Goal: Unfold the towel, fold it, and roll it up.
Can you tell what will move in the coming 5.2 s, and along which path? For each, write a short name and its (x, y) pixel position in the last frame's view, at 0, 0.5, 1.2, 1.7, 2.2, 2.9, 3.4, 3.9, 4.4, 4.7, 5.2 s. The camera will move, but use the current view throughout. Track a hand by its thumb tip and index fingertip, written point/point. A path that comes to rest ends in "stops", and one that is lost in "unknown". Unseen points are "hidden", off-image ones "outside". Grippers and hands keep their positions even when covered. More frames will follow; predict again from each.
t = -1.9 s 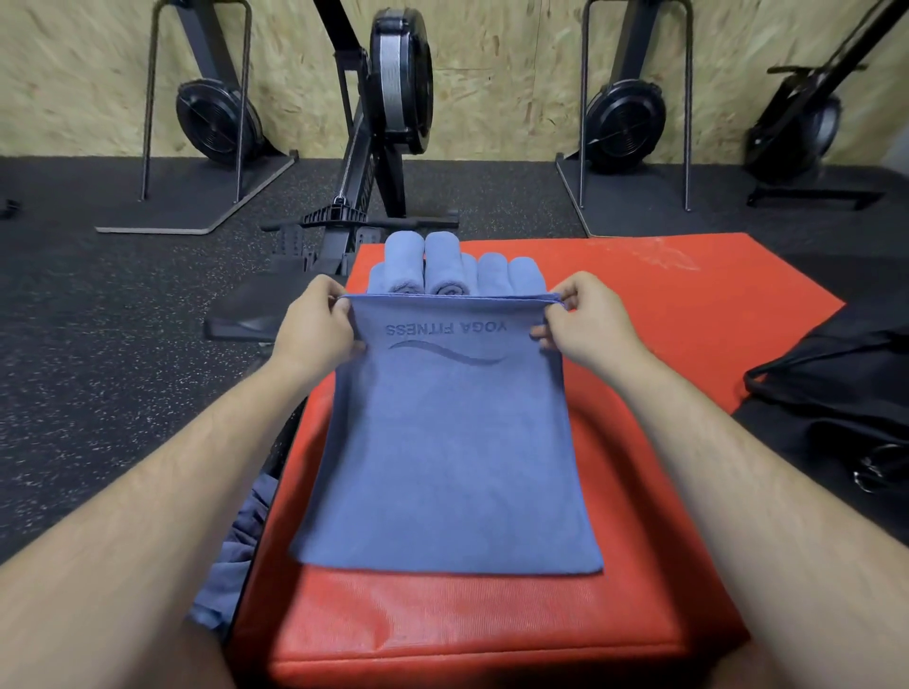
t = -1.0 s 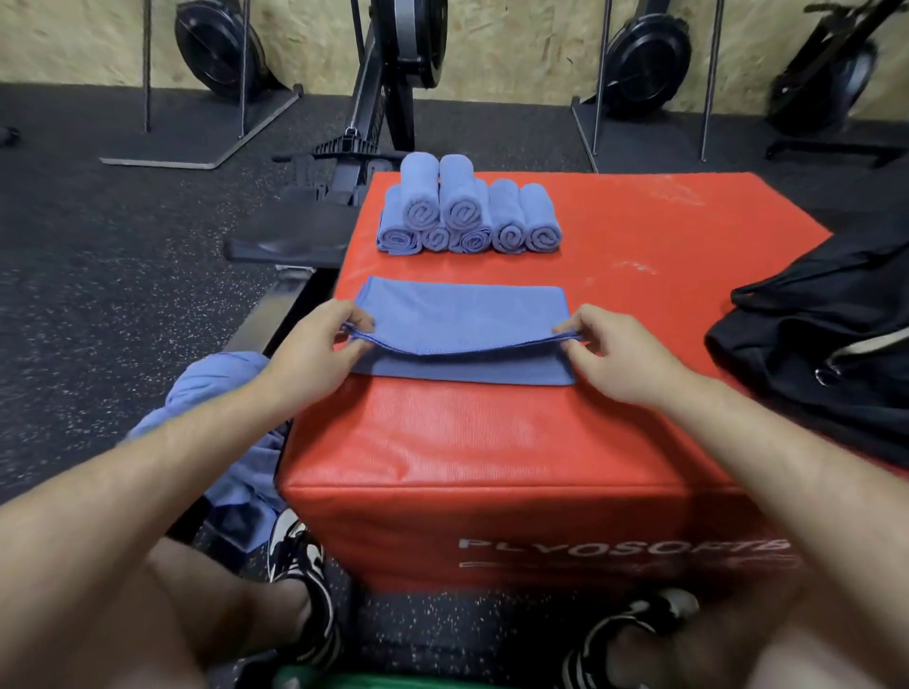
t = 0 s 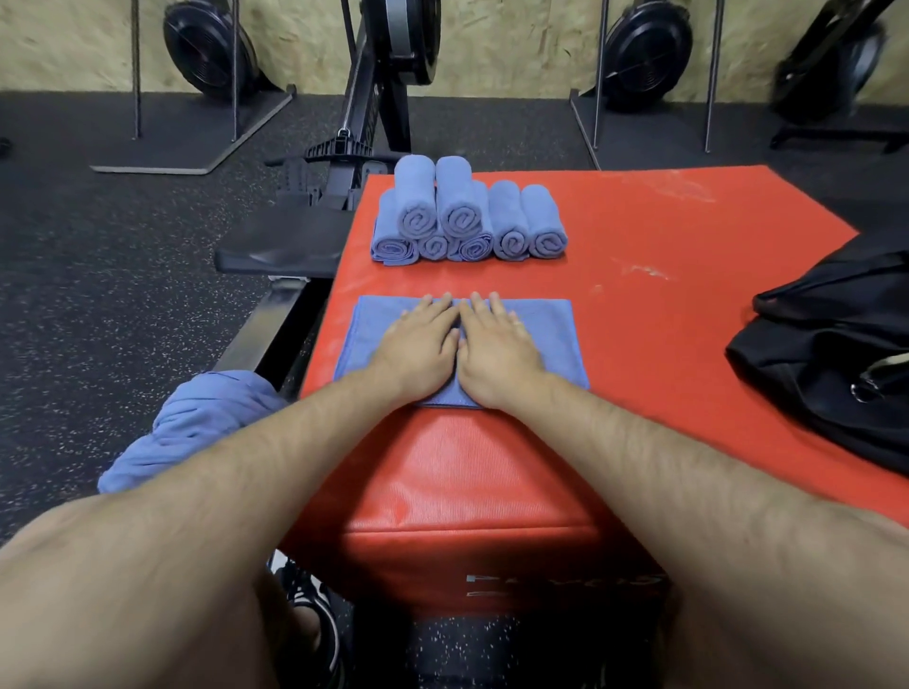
blue towel with printed logo: (460, 351) (460, 351) (459, 351) (472, 357) (473, 364) (480, 362) (480, 354) (481, 353) (483, 351) (487, 357) (487, 350)
left hand: (454, 331)/(458, 301) (409, 324)/(384, 293) (447, 331)/(450, 315) (448, 375)/(429, 370) (427, 464)/(430, 438) (425, 435)/(433, 426) (420, 431)/(430, 412) (413, 404)/(437, 395) (432, 434)/(428, 405) (421, 397)/(432, 391) (435, 400)/(435, 382)
right hand: (462, 336)/(465, 300) (511, 327)/(532, 298) (450, 356)/(464, 340) (496, 356)/(485, 352) (500, 471)/(490, 436) (502, 462)/(514, 417) (541, 425)/(522, 408) (549, 397)/(531, 393) (555, 424)/(539, 409) (558, 402)/(539, 383) (552, 413)/(544, 390)

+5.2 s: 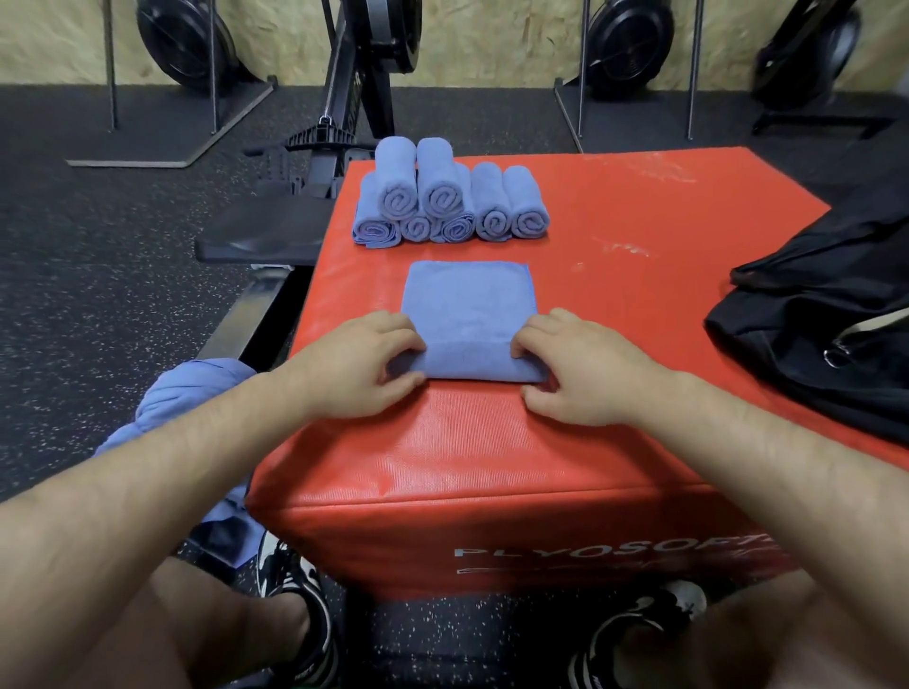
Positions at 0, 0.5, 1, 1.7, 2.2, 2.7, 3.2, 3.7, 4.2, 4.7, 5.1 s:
blue towel with printed logo: (469, 324) (469, 334) (468, 320) (473, 311) (479, 305) (485, 292) (472, 247) (473, 192) (471, 140) (492, 130) (473, 163)
left hand: (418, 375)/(417, 358) (414, 355)/(416, 350) (424, 362)/(425, 328) (446, 332)/(445, 301) (444, 297)/(472, 279) (461, 315)/(471, 265) (432, 267)/(432, 223) (446, 214)/(431, 178) (463, 186)/(452, 111) (459, 151)/(448, 130) (457, 192)/(454, 167)
right hand: (533, 385)/(525, 362) (542, 358)/(523, 346) (517, 360)/(509, 330) (500, 337)/(501, 304) (510, 300)/(508, 294) (509, 317)/(496, 266) (516, 269)/(514, 226) (518, 234)/(512, 185) (488, 159)/(487, 115) (501, 141)/(501, 125) (479, 171)/(491, 168)

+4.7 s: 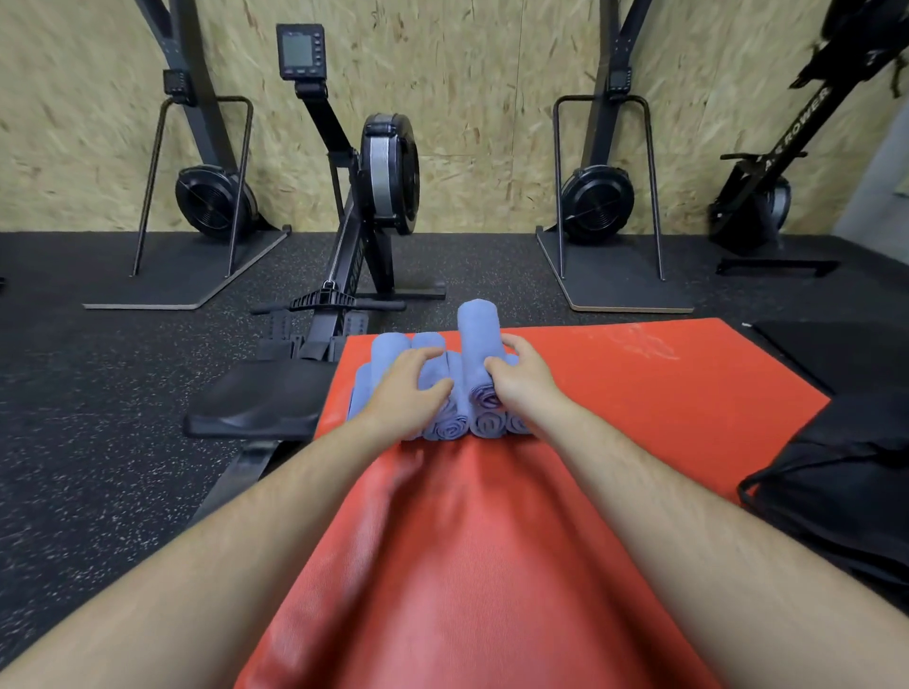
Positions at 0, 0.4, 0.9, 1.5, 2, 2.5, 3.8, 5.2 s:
blue towel with printed logo: (481, 351) (464, 364) stops
blue towel: hidden hidden hidden hidden (105, 683) (95, 688) (311, 565) (453, 587)
left hand: (451, 377)/(440, 351) (449, 398)/(446, 370) (419, 428)/(422, 389) (120, 630)/(144, 582) outside outside (334, 453)/(324, 461) (396, 537)/(386, 544)
right hand: (491, 365)/(491, 345) (471, 376)/(482, 366) (427, 418)/(433, 399) (123, 607)/(149, 580) outside outside (398, 445)/(377, 424) (509, 558)/(518, 584)

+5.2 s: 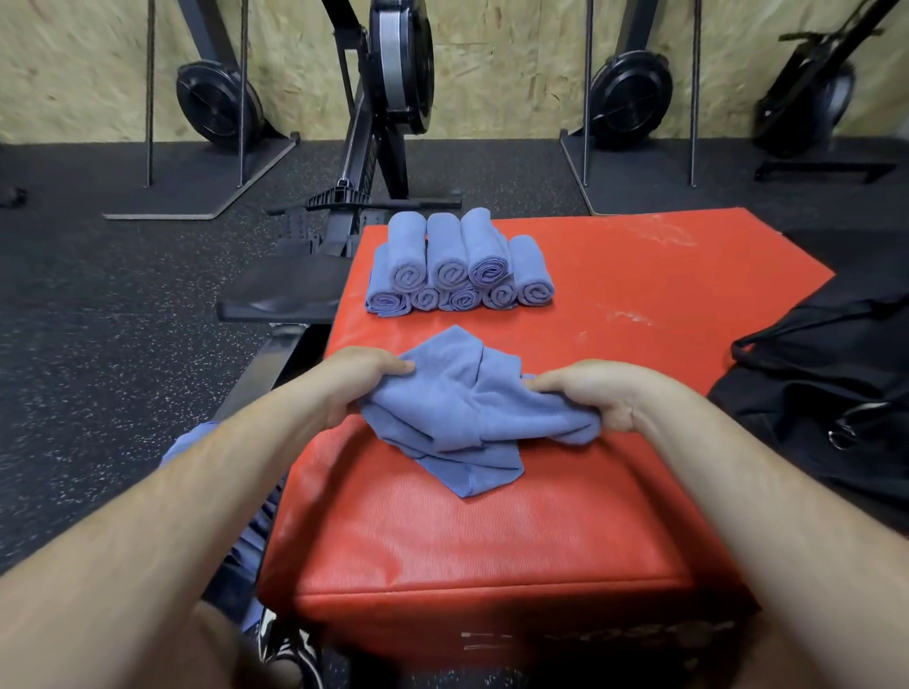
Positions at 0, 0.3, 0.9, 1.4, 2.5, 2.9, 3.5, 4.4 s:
blue towel: (466, 408) (461, 393) (437, 388) (421, 313) (405, 268) (419, 257) (442, 250) (461, 418)
left hand: (416, 369)/(407, 373) (385, 345)/(384, 348) (347, 314)/(358, 315) (278, 203)/(290, 207) (203, 85)/(183, 36) (159, 79)/(143, 33) (260, 112)/(270, 118) (366, 406)/(356, 436)
right hand: (515, 386)/(522, 406) (539, 366)/(565, 353) (553, 367)/(529, 345) (562, 213)/(556, 173) (561, 113)/(559, 60) (603, 33)/(592, 40) (596, 118)/(583, 121) (569, 402)/(581, 427)

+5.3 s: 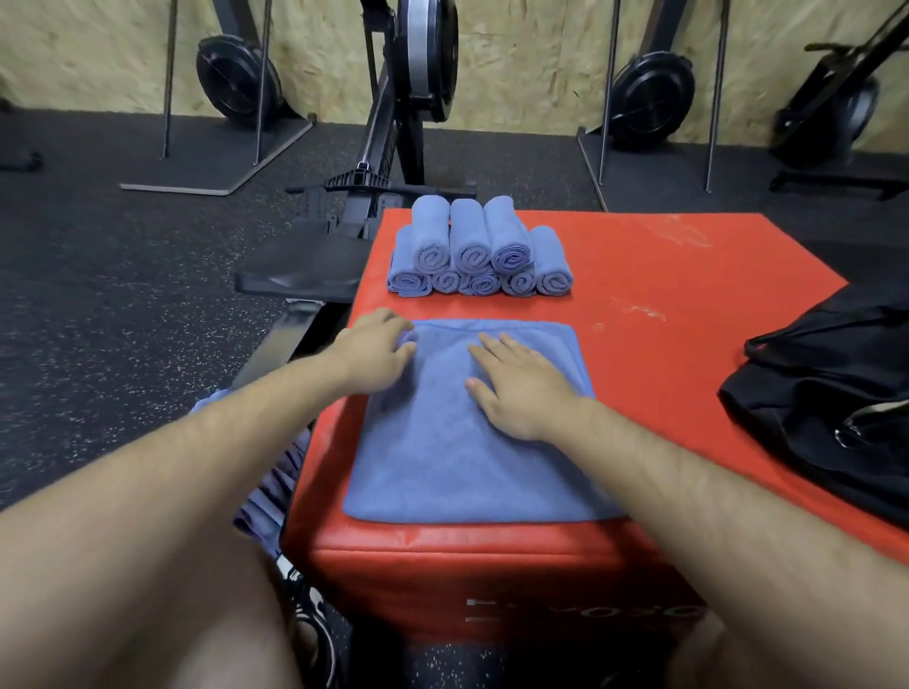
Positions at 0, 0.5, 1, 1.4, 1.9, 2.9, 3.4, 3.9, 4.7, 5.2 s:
blue towel: (476, 419) (471, 424) (469, 422) (485, 420) (483, 414) (502, 374) (490, 266) (494, 358) (491, 392) (488, 378)
left hand: (409, 345)/(406, 328) (401, 330)/(395, 330) (416, 334)/(408, 338) (399, 323)/(397, 324) (406, 321)/(408, 318) (368, 262)/(372, 265) (320, 107)/(321, 130) (355, 333)/(352, 341) (391, 339)/(387, 346) (396, 326)/(390, 332)
right hand: (471, 379)/(474, 341) (442, 340)/(444, 334) (446, 338)/(465, 334) (542, 337)/(553, 338) (562, 326)/(567, 324) (633, 272)/(634, 275) (664, 135)/(657, 137) (632, 351)/(630, 351) (594, 362)/(593, 367) (585, 338)/(588, 342)

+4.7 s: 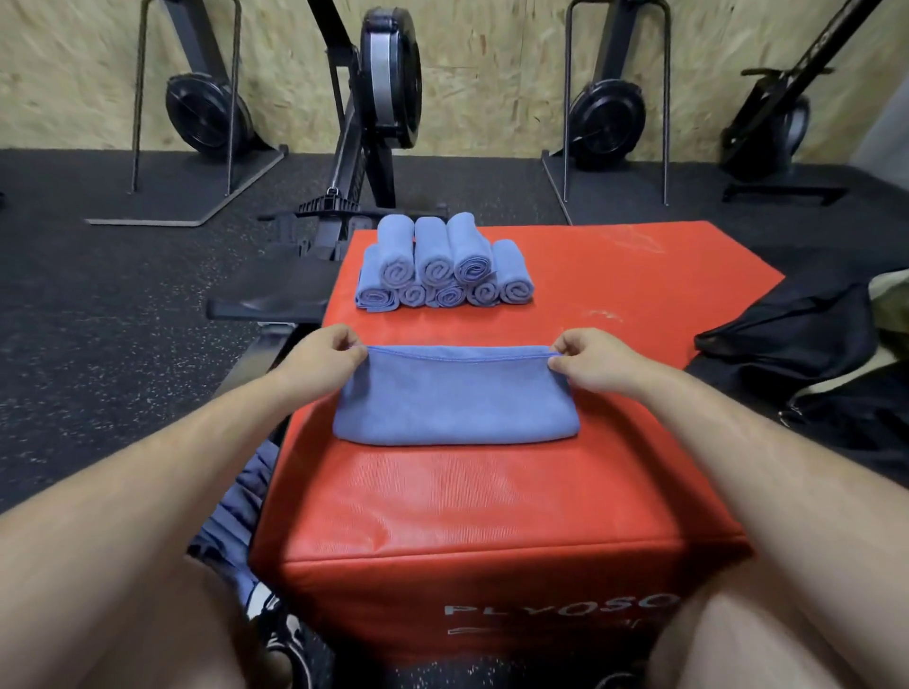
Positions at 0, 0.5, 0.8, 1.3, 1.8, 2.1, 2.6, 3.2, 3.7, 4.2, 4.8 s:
blue towel: (457, 396) (456, 384) (458, 384) (458, 384) (451, 383) (443, 383) (460, 396) (459, 391) stops
left hand: (359, 351)/(356, 359) (365, 339)/(359, 345) (415, 343)/(413, 341) (412, 374)/(402, 347) (424, 369)/(431, 354) (411, 378)/(408, 376) (446, 470)/(439, 455) (419, 449)/(421, 442) (410, 439)/(418, 437) (422, 440)/(414, 432) (411, 412)/(422, 417)
right hand: (556, 362)/(555, 367) (547, 341)/(551, 345) (522, 341)/(527, 325) (491, 371)/(501, 345) (450, 387)/(455, 383) (466, 391)/(466, 372) (492, 457)/(492, 443) (515, 453)/(502, 436) (513, 426)/(502, 429) (516, 435)/(507, 426) (515, 419)/(499, 420)

